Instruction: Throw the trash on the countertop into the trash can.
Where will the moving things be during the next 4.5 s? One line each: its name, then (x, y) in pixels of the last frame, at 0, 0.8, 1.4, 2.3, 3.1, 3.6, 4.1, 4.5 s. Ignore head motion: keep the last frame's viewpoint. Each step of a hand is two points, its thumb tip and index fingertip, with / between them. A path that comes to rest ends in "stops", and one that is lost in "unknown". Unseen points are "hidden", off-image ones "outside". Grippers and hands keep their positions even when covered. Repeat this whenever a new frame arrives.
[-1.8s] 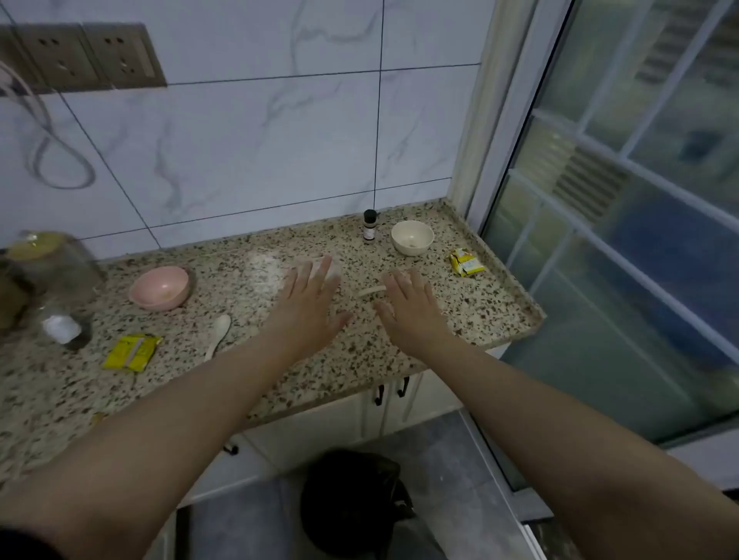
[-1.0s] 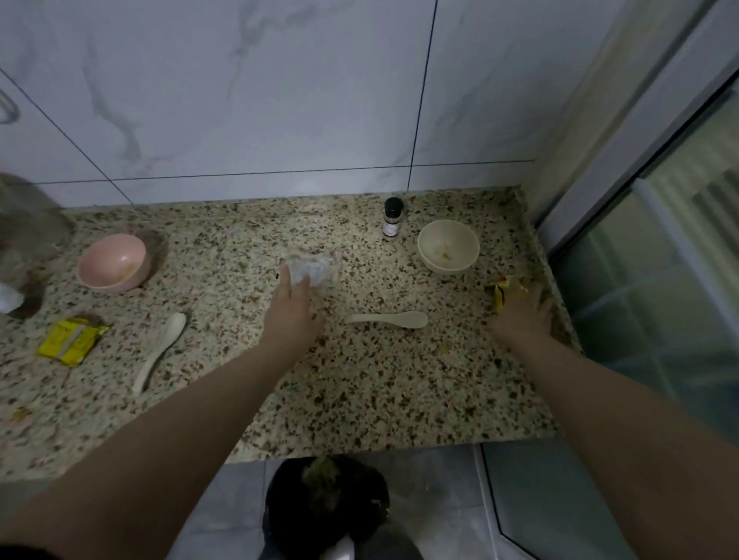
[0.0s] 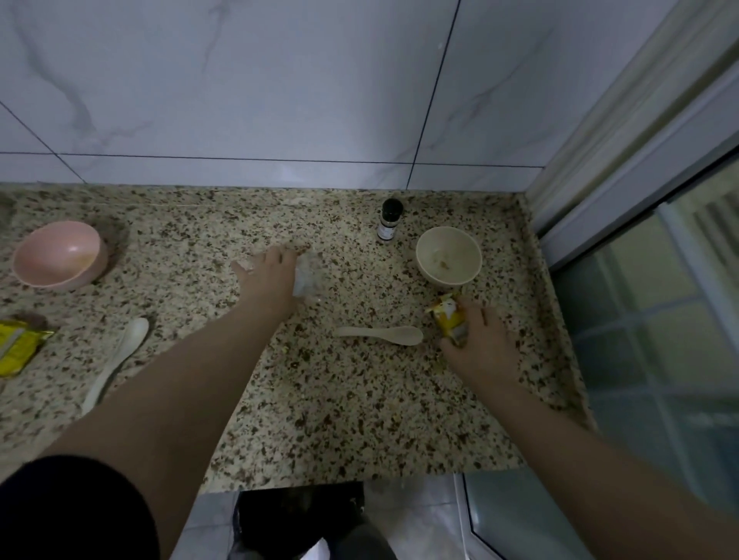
clear plastic wrapper: (304, 276) (262, 344) (240, 521) (277, 491) (290, 490) stops
yellow snack packet: (450, 318) (326, 397) outside (295, 504) outside hidden hidden hidden
left hand: (306, 300)/(288, 249) (254, 414)/(222, 352) outside/(197, 548) (274, 512)/(243, 497) outside outside outside outside
right hand: (442, 336)/(462, 299) (317, 422)/(344, 353) outside/(298, 557) (292, 499)/(315, 494) outside outside outside outside

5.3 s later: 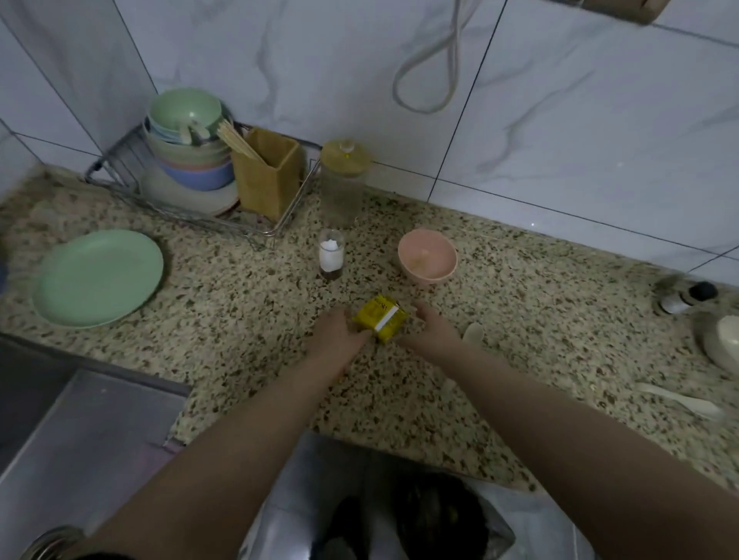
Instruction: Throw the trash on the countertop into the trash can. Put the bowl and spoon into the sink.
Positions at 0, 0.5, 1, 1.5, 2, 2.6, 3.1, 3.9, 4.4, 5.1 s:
yellow packet with white stripe: (382, 318) (380, 328) (473, 387) (622, 557) outside (492, 556) hidden hidden hidden hidden
left hand: (377, 329)/(352, 313) (375, 320)/(362, 314) (478, 387)/(472, 381) outside/(621, 544) outside (482, 551)/(486, 546) (458, 545)/(453, 527) outside outside outside
right hand: (392, 335)/(416, 298) (392, 319)/(409, 299) (491, 384)/(497, 384) outside outside outside/(509, 558) outside/(487, 557) outside outside outside

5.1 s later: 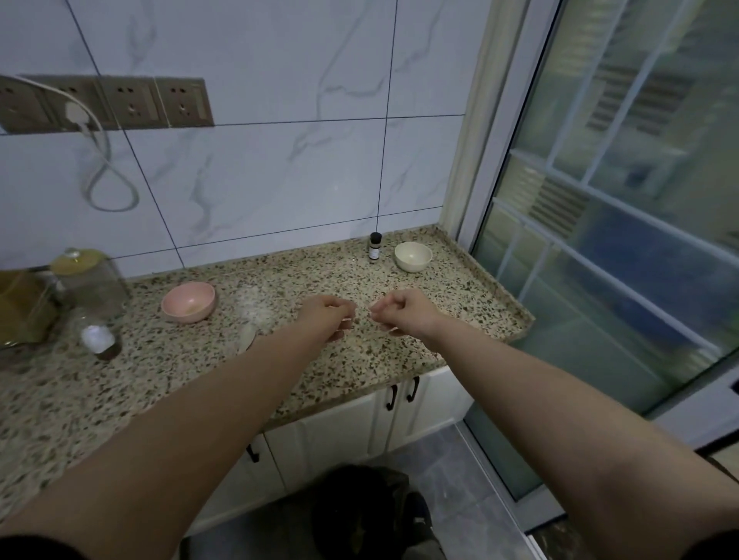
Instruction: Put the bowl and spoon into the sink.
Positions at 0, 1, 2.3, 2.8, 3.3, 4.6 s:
pink bowl: (188, 301) (188, 301) (188, 298) (190, 305) (181, 308) outside
cream bowl: (412, 256) (412, 256) (290, 274) (270, 285) (280, 282) outside
left hand: (351, 310)/(355, 311) (385, 271)/(389, 275) (214, 295)/(222, 307) (187, 313)/(205, 319) (183, 308)/(208, 324) outside
right hand: (374, 318)/(374, 315) (421, 265)/(425, 267) (302, 277)/(304, 280) (285, 290)/(286, 293) (297, 290)/(297, 291) outside

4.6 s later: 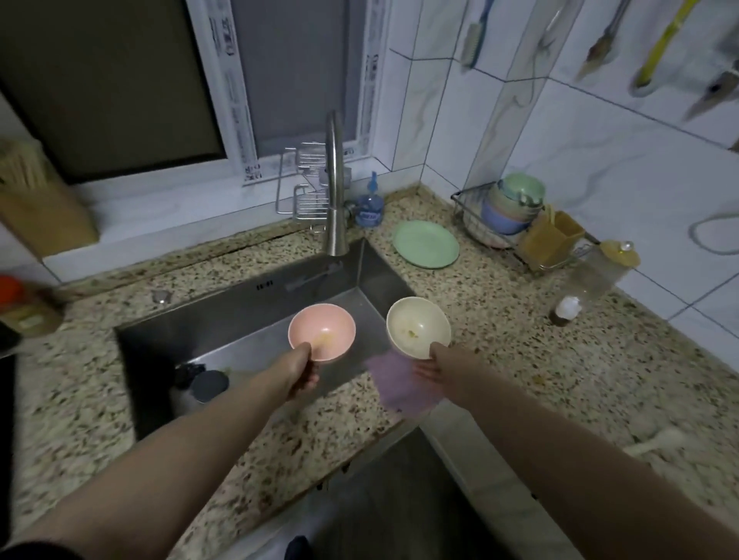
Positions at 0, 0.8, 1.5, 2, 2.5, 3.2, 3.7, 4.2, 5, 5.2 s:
pink bowl: (322, 331) (316, 321) stops
cream bowl: (418, 327) (373, 299) (360, 304) (354, 296) stops
green plate: (425, 244) (425, 244) (425, 244) (425, 244) (425, 244) (425, 244) (425, 244) (422, 250) (360, 272) (328, 294)
left hand: (306, 350)/(318, 371) (315, 338)/(326, 345) (324, 327)/(333, 327) unknown
right hand: (428, 351)/(428, 348) (384, 309)/(386, 313) (369, 314)/(378, 314) (359, 320)/(358, 319) (365, 311)/(362, 307) (440, 294)/(440, 294) (455, 280)/(450, 282) (441, 261)/(442, 267) (394, 269)/(389, 265) (365, 284)/(364, 279)

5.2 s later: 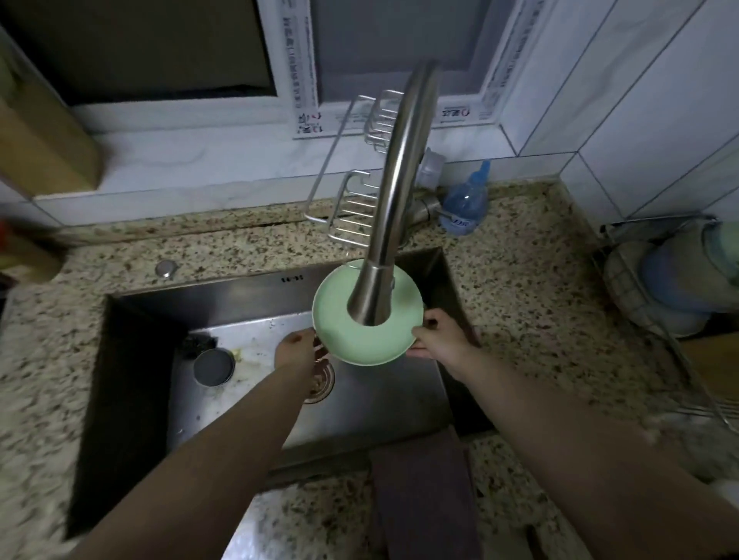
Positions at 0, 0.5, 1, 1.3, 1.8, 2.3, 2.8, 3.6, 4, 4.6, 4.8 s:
green plate: (367, 313) (286, 378) (283, 401) stops
left hand: (315, 335)/(323, 333) (242, 406)/(243, 406) (235, 424)/(242, 423) (240, 418)/(245, 421) (250, 377)/(240, 392) (376, 399)/(376, 412) outside outside outside outside outside
right hand: (413, 332)/(415, 320) (327, 388)/(330, 356) (315, 411)/(322, 401) (321, 412)/(322, 404) (327, 385)/(324, 382) (456, 419)/(449, 434) outside outside outside outside outside

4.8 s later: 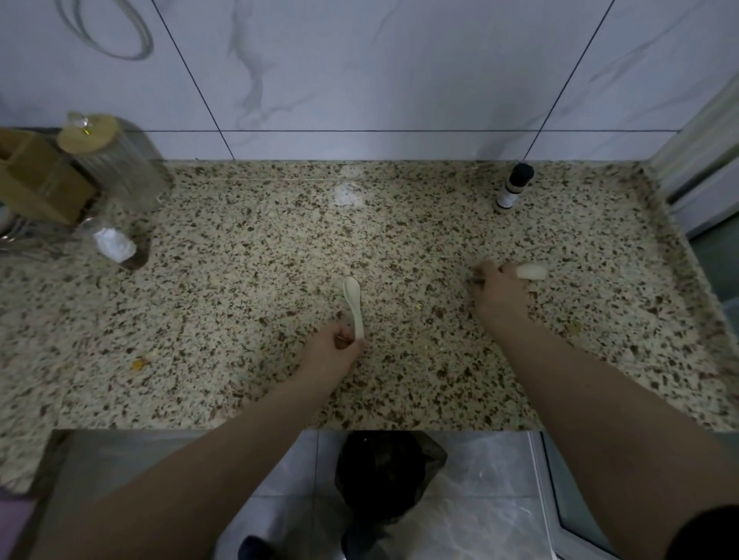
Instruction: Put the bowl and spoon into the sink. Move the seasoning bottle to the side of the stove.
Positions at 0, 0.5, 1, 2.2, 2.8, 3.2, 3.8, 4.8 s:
white soup spoon: (354, 306) (349, 313) (147, 333) outside outside hidden hidden outside
white soup spoon: (517, 271) (458, 267) (194, 272) outside outside outside outside outside
left hand: (365, 337)/(354, 344) (362, 349)/(360, 352) (155, 372)/(145, 388) outside outside outside outside outside
right hand: (481, 285)/(481, 270) (465, 293)/(464, 286) (231, 281)/(235, 262) outside outside outside outside outside

